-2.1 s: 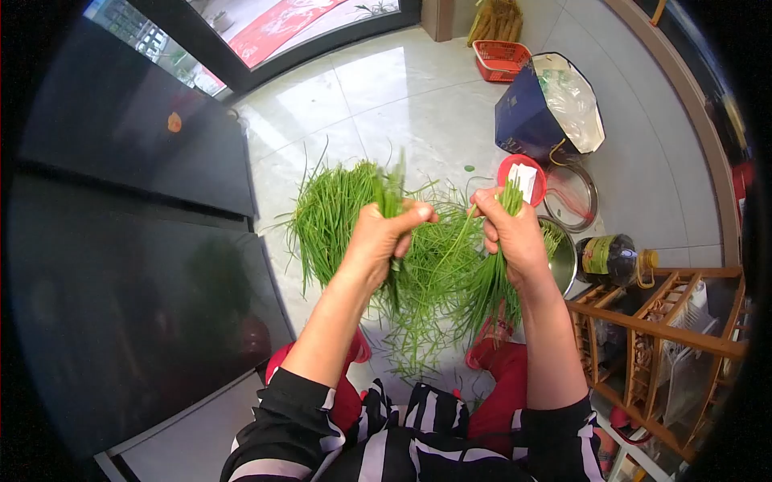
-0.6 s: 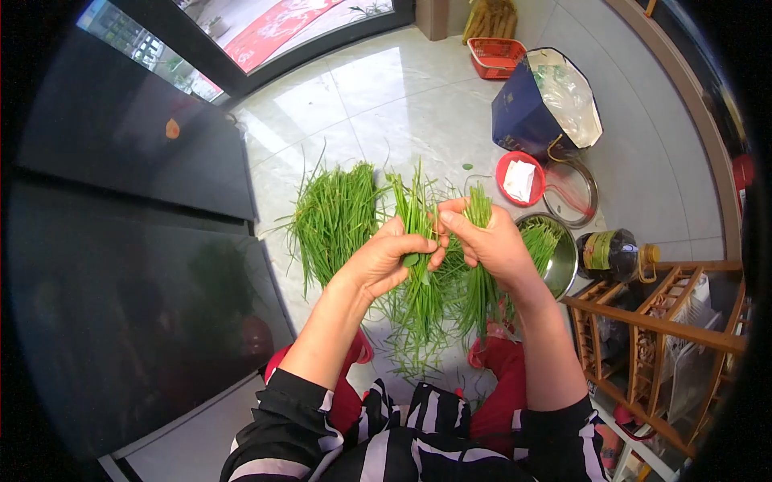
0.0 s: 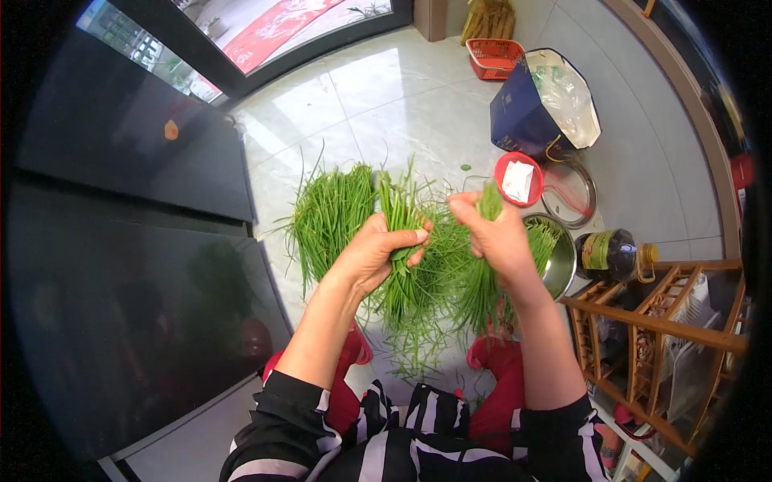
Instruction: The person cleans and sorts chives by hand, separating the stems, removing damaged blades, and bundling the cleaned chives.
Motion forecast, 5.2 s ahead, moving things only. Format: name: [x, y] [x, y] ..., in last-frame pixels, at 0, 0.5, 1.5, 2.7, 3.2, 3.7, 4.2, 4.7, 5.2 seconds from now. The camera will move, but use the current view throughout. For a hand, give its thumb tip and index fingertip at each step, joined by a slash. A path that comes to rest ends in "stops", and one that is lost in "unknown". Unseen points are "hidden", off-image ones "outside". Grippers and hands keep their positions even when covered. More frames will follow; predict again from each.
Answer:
loose bunch of green chives: [401, 247] [382, 249] [407, 248] [395, 245] [366, 238] [352, 233] [411, 247] [313, 234] [403, 240]
neat bundle of green chives: [485, 253] [526, 244] [478, 251] [483, 248] [512, 241] [505, 238] [474, 252] [512, 246] [474, 252]
left hand: [427, 232]/[429, 228] [408, 223]/[406, 229] [435, 229]/[431, 231] [418, 218]/[416, 225] [394, 214]/[392, 218] [368, 194]/[369, 199] [438, 232]/[434, 237] [314, 183]/[316, 188] [435, 230]/[432, 226]
right hand: [460, 201]/[458, 203] [529, 172]/[522, 176] [453, 203]/[452, 210] [472, 189]/[468, 200] [515, 173]/[508, 178] [506, 184]/[499, 190] [444, 207]/[442, 213] [514, 178]/[510, 182] [449, 208]/[449, 211]

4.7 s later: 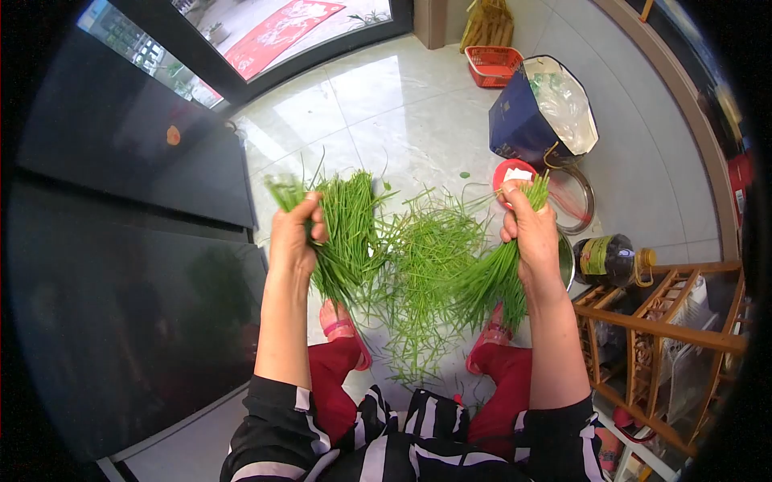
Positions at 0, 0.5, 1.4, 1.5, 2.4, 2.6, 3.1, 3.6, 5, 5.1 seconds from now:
loose bunch of green chives: [314, 241] [402, 247] [407, 254] [410, 254] [319, 240] [313, 238] [406, 245] [375, 241] [306, 235] [312, 237]
neat bundle of green chives: [509, 253] [472, 259] [471, 255] [473, 256] [512, 254] [511, 254] [472, 259] [478, 261] [511, 253] [507, 252]
left hand: [315, 191]/[317, 196] [433, 237]/[430, 234] [431, 234]/[430, 239] [434, 238]/[435, 241] [320, 194]/[325, 195] [313, 188]/[313, 196] [438, 240]/[433, 235] [403, 218]/[401, 220] [310, 188]/[312, 195] [325, 192]/[323, 194]
right hand: [511, 186]/[507, 190] [447, 216]/[447, 219] [457, 206]/[452, 215] [461, 204]/[455, 218] [509, 188]/[509, 195] [506, 189]/[503, 196] [446, 217]/[450, 221] [450, 230]/[447, 228] [502, 191]/[498, 198] [496, 194]/[491, 199]

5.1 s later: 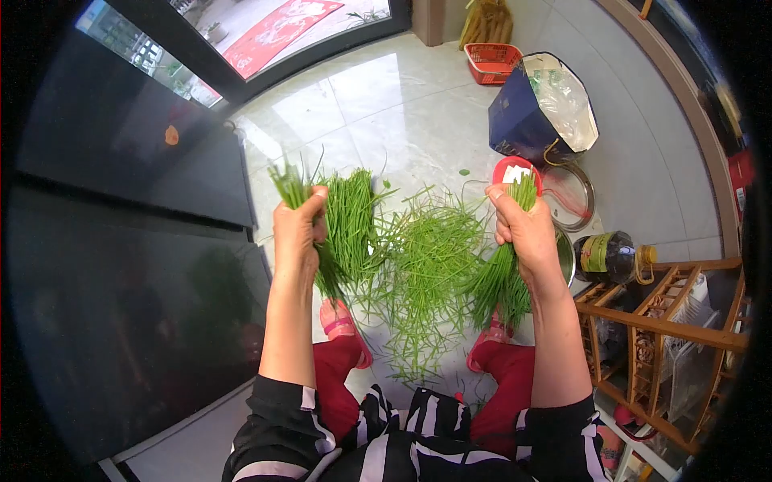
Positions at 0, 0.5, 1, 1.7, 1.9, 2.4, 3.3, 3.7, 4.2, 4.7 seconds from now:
loose bunch of green chives: [311, 235] [393, 236] [395, 242] [393, 237] [392, 237] [375, 232] [406, 253] [416, 261] [381, 250] [414, 260]
neat bundle of green chives: [508, 249] [477, 254] [488, 253] [478, 259] [477, 259] [494, 256] [481, 250] [475, 257] [527, 235] [490, 254]
left hand: [323, 190]/[321, 192] [432, 233]/[426, 230] [427, 232]/[424, 233] [432, 236]/[422, 235] [431, 237]/[421, 236] [411, 229]/[406, 230] [433, 235]/[435, 247] [448, 252]/[442, 264] [410, 235]/[409, 249] [449, 268]/[443, 278]
right hand: [496, 191]/[491, 195] [448, 214]/[447, 217] [464, 203]/[462, 210] [439, 228]/[443, 232] [439, 231]/[447, 232] [459, 222]/[464, 227] [473, 193]/[468, 205] [451, 206]/[450, 214] [569, 171]/[558, 177] [471, 195]/[467, 200]

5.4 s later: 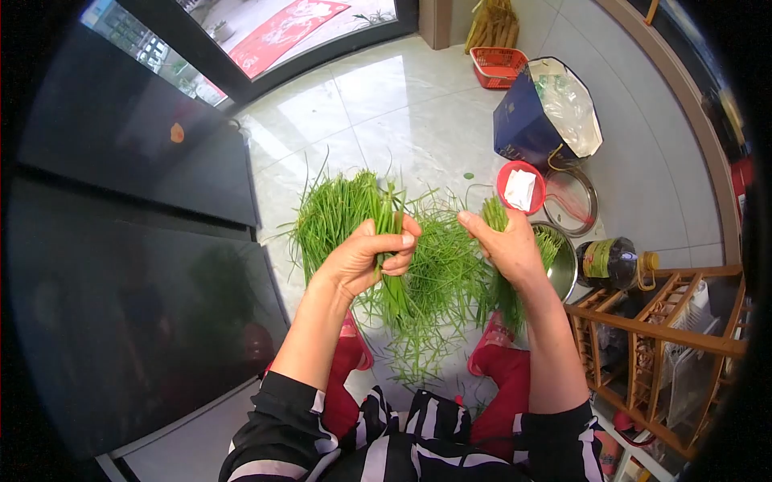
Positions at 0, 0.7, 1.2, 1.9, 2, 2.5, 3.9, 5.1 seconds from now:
loose bunch of green chives: [390, 253] [416, 257] [321, 234] [403, 247] [406, 248] [401, 250] [331, 234] [402, 257]
neat bundle of green chives: [502, 261] [487, 259] [517, 256] [498, 256] [479, 260] [491, 260] [513, 255] [523, 245]
left hand: [410, 240]/[414, 232] [449, 256]/[439, 261] [330, 190]/[330, 199] [439, 243]/[428, 244] [441, 242]/[430, 244] [435, 241]/[426, 242] [335, 195]/[339, 204] [425, 239]/[432, 237]
right hand: [463, 222]/[470, 227] [467, 206]/[467, 211] [516, 188]/[511, 192] [477, 203]/[479, 211] [454, 215]/[458, 213] [463, 212]/[462, 207] [503, 197]/[501, 206] [542, 179]/[535, 189]

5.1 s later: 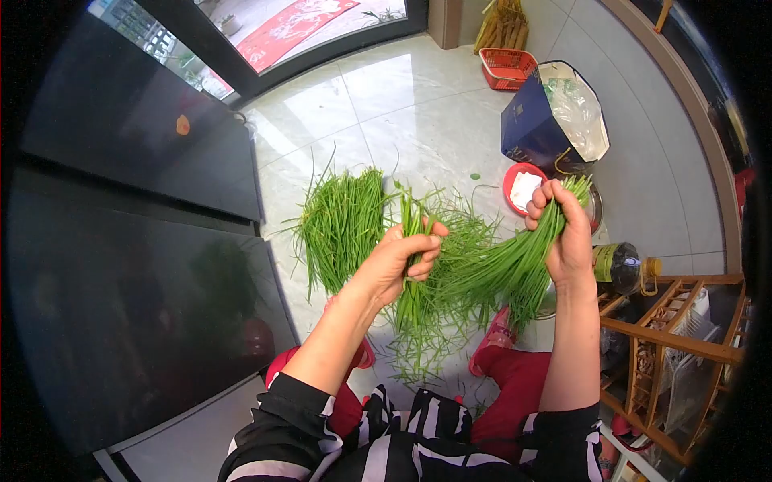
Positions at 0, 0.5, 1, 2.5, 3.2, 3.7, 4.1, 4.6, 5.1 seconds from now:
loose bunch of green chives: [413, 255] [434, 259] [432, 257] [419, 255] [427, 255] [419, 248] [414, 250] [425, 252] [437, 258]
neat bundle of green chives: [533, 247] [487, 264] [486, 261] [512, 261] [507, 260] [498, 262] [516, 263] [493, 257] [486, 264]
left hand: [436, 238]/[443, 236] [441, 236]/[467, 237] [443, 229]/[448, 239] [436, 230]/[436, 231] [458, 242]/[449, 245] [450, 235]/[444, 238] [443, 234]/[437, 237] [451, 231]/[453, 243] [461, 242]/[462, 266]
right hand: [553, 182]/[546, 192] [462, 221]/[462, 223] [469, 216]/[466, 219] [480, 211]/[481, 209] [494, 203]/[493, 221] [462, 232]/[465, 234] [487, 216]/[489, 216] [485, 207]/[478, 223] [462, 217]/[460, 222]

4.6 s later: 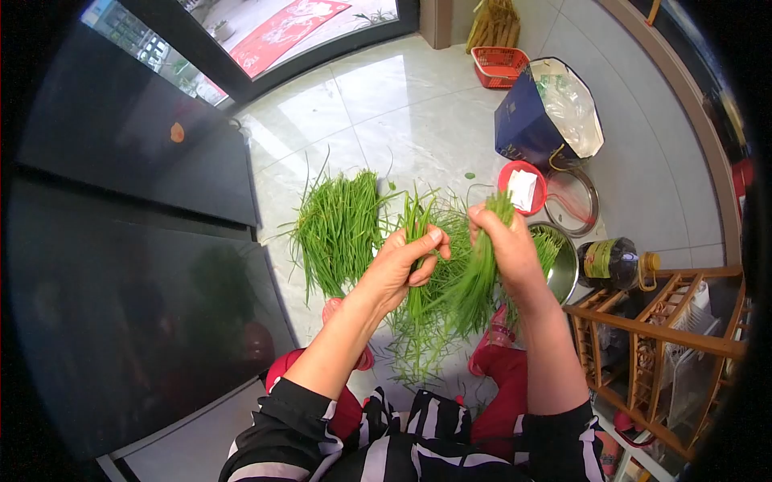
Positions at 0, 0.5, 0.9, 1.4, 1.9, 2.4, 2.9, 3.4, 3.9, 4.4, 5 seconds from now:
loose bunch of green chives: [416, 253] [428, 259] [369, 239] [353, 232] [420, 248] [435, 243] [445, 218] [468, 259] [471, 267] hidden hidden
neat bundle of green chives: [485, 257] [479, 263] [518, 249] [511, 247] [481, 260] [478, 264] [517, 252] [492, 263] [494, 261] [506, 251] [520, 261]
left hand: [441, 231]/[445, 244] [452, 243]/[454, 266] [382, 204]/[384, 227] [359, 191]/[368, 209] [444, 237]/[438, 262] [451, 246]/[444, 253] [399, 232]/[401, 234] [450, 228]/[453, 221] [391, 202]/[396, 207] [415, 214]/[434, 221] [371, 202]/[384, 199]
right hand: [476, 207]/[469, 222] [453, 217]/[451, 223] [534, 183]/[523, 184] [520, 189]/[511, 199] [457, 213]/[455, 216] [446, 220]/[448, 221] [525, 183]/[516, 183] [468, 221]/[460, 222] [470, 221]/[460, 205] [509, 200]/[494, 196] [517, 196]/[511, 200]

